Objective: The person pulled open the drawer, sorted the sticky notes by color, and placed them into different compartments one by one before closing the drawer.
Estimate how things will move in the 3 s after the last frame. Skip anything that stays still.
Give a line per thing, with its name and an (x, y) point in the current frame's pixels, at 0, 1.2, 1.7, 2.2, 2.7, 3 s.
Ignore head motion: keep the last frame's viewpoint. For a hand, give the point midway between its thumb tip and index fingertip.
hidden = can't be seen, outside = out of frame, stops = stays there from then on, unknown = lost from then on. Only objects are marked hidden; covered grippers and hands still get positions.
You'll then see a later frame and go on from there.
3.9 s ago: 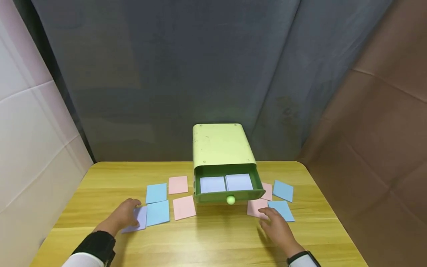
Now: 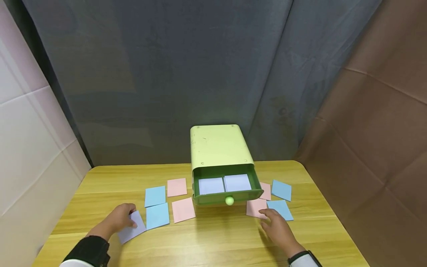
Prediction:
lavender sticky note pad: (132, 226) (157, 200) (168, 186) (183, 177) (199, 174) (208, 177)
left hand: (141, 221) (164, 197) (173, 184) (188, 176) (204, 174) (211, 176)

